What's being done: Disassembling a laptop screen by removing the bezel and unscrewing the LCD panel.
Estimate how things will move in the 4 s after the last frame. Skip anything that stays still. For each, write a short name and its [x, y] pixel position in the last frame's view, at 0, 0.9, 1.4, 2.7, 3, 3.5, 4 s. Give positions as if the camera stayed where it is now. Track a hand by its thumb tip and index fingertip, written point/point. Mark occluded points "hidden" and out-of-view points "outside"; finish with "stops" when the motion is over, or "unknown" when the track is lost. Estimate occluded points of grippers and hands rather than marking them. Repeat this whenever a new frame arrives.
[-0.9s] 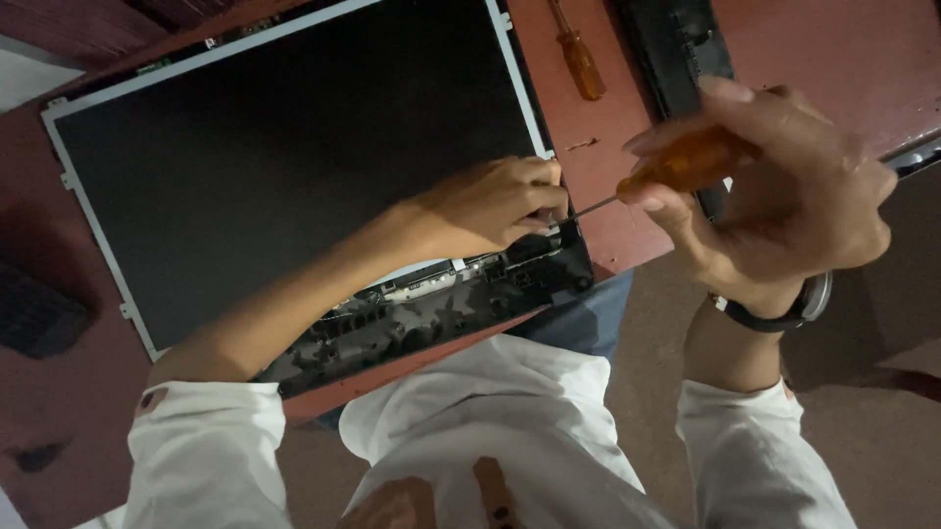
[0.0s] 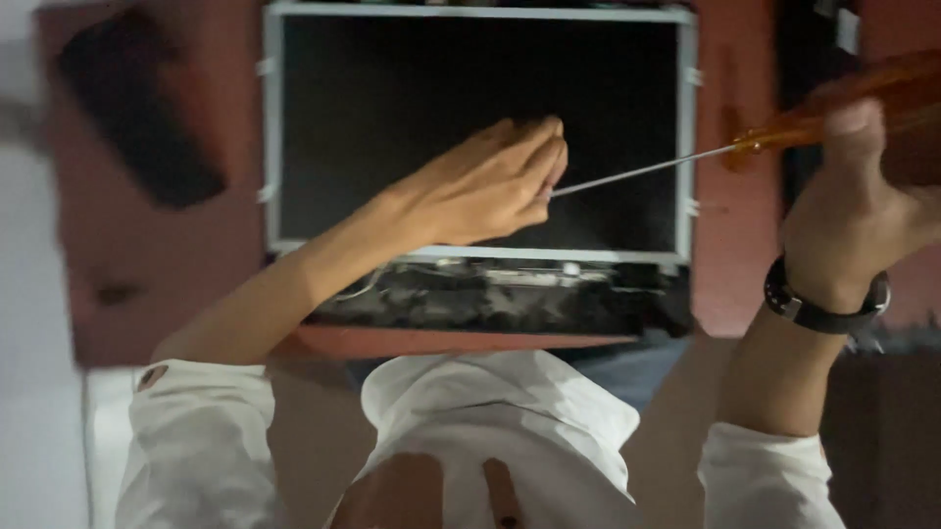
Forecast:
long screwdriver with orange handle: [779, 137] [403, 164] [482, 144] [744, 128] [747, 156] [742, 158] [750, 149]
left hand: [545, 192]/[542, 184] [185, 144]/[185, 149] [192, 145]/[197, 149] [294, 133]/[276, 100] [298, 134]/[278, 100] [293, 146]/[272, 105] [519, 277]/[541, 206]
right hand: [847, 102]/[865, 119] [421, 167]/[446, 137] [503, 148]/[543, 122] [738, 141]/[737, 129] [748, 153]/[745, 143] [734, 159]/[744, 139] [709, 228]/[702, 196]

